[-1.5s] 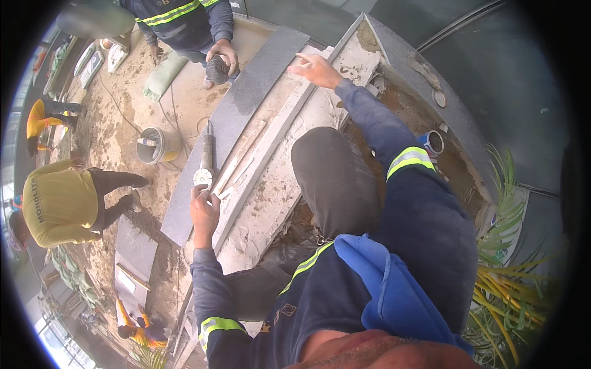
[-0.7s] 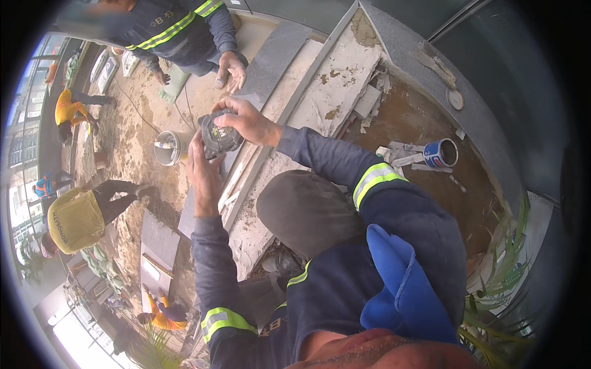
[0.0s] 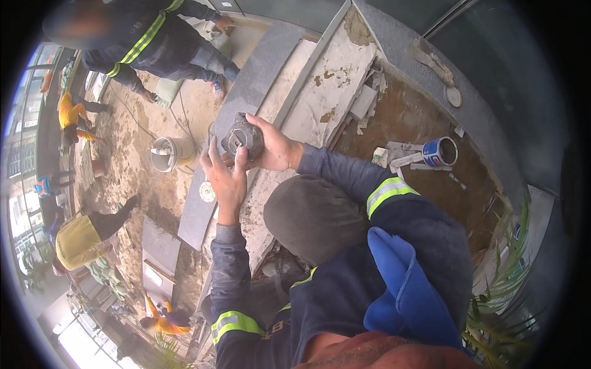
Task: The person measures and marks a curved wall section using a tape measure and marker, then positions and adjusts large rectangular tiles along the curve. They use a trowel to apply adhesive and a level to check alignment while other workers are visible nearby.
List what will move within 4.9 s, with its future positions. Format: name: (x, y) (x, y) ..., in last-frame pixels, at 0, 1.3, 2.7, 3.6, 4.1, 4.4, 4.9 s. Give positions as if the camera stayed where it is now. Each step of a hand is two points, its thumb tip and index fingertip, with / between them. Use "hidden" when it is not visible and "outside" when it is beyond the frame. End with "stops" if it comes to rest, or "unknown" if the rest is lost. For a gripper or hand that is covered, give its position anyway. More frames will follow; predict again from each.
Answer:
tape measure with dark case and green blade: (244, 140) (244, 257) (222, 265) (223, 248) stops
left hand: (240, 148)/(215, 140) (245, 243)/(251, 246) (220, 246)/(223, 246) (218, 231)/(220, 233) stops
right hand: (244, 121)/(226, 140) (313, 77)/(311, 70) (282, 97)/(288, 101) (318, 32)/(319, 34) stops

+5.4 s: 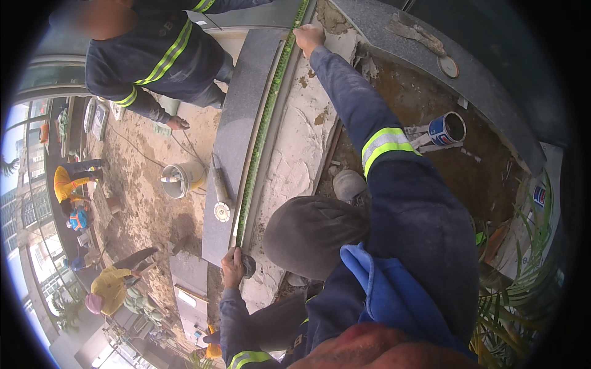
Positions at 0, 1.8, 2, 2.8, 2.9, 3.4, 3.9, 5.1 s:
tape measure with dark case and green blade: (245, 266) (241, 278) (233, 292) (228, 309) (228, 311) (228, 312) (227, 311) (220, 318)
left hand: (237, 249)/(240, 254) (236, 261)/(237, 263) (229, 275)/(231, 277) (223, 294)/(228, 299) (223, 296)/(228, 301) (221, 297)/(226, 302) (220, 297)/(225, 301) (213, 302)/(218, 305)
right hand: (294, 30)/(297, 31) (297, 29)/(301, 29) (298, 28)/(302, 28) (303, 23)/(308, 23) (298, 26)/(303, 26) (295, 27)/(301, 27) (298, 26)/(305, 27) (296, 26)/(309, 26)

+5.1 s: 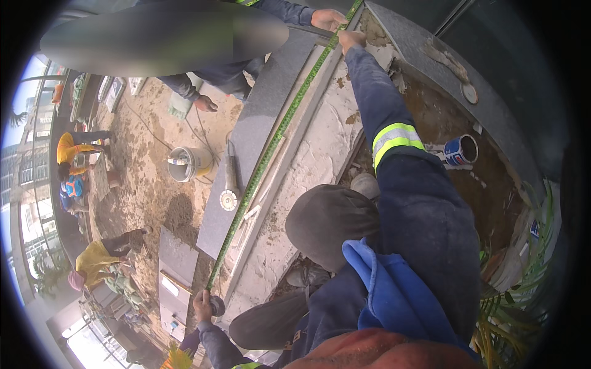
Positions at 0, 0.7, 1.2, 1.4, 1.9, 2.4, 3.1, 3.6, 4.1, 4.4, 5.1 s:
tape measure with dark case and green blade: (214, 305) (217, 311) (216, 320) (221, 332) (221, 330) (214, 339) (214, 332) (221, 325) stops
left hand: (205, 291)/(209, 295) (214, 296)/(217, 300) (213, 299)/(215, 301) (215, 318)/(216, 321) (218, 320)/(219, 323) (213, 329)/(214, 333) (215, 323)/(214, 328) (216, 327)/(215, 328) (216, 323)/(215, 325) stops
right hand: (338, 32)/(348, 35) (348, 30)/(359, 32) (349, 21)/(351, 24) (352, 25)/(358, 30) (336, 20)/(340, 23) (331, 20)/(334, 24) (313, 25)/(317, 29) (266, 33)/(271, 32) (213, 261)/(207, 255) (233, 274)/(226, 267) (231, 271)/(229, 265)

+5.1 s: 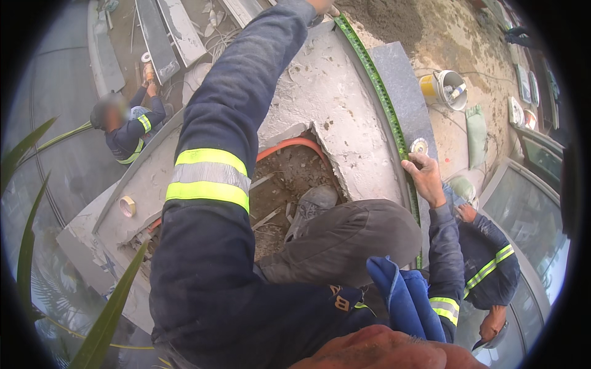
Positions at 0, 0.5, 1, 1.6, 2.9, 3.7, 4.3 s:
tape measure with dark case and green blade: (318, 18) (323, 12) (327, 14) (328, 15) (319, 16) (314, 16) (352, 16)
left hand: (328, 9)/outside outside outside outside (326, 2)/outside (330, 11)/outside outside

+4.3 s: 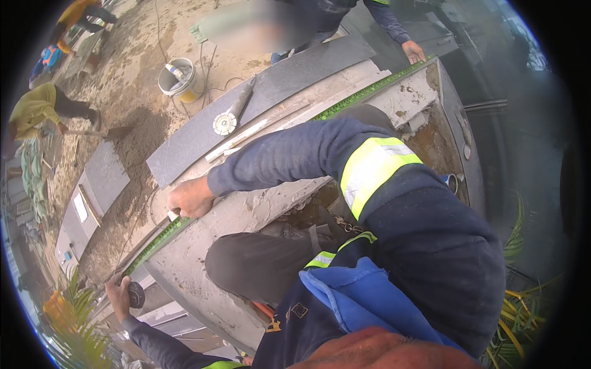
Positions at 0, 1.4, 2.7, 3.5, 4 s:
tape measure with dark case and green blade: (133, 294) (249, 107) (349, 123) (346, 121) (343, 124)
left hand: (127, 277)/(125, 277) (270, 77)/(250, 85) (352, 114)/(348, 118) (349, 113)/(345, 116) (353, 122)/(341, 119)
right hand: (186, 215)/(186, 214) (398, 74)/(397, 69) (371, 74)/(375, 76) (369, 70)/(372, 73) (374, 74)/(376, 75)

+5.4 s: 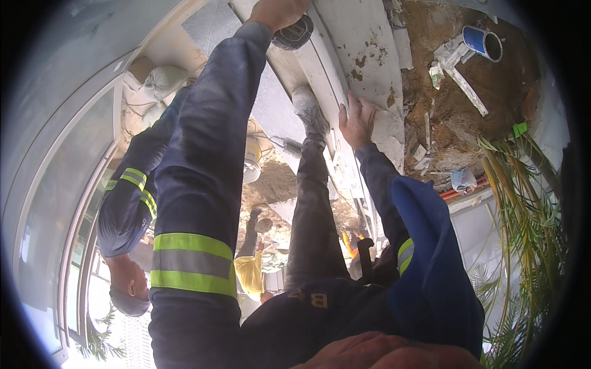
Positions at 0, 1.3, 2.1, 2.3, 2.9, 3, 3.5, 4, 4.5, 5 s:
tape measure with dark case and green blade: (293, 31) (268, 34) (253, 34) (292, 84) (328, 206) (328, 212) (348, 231) (473, 309) hidden hidden
left hand: outside/(291, 3) outside/(267, 5) (271, 5)/(255, 5) (297, 64)/(268, 70) (354, 193)/(344, 188) (349, 198)/(345, 194) (375, 212)/(372, 210) (494, 275)/(476, 266) unknown
right hand: (342, 106)/(350, 90) (331, 111)/(335, 87) unknown

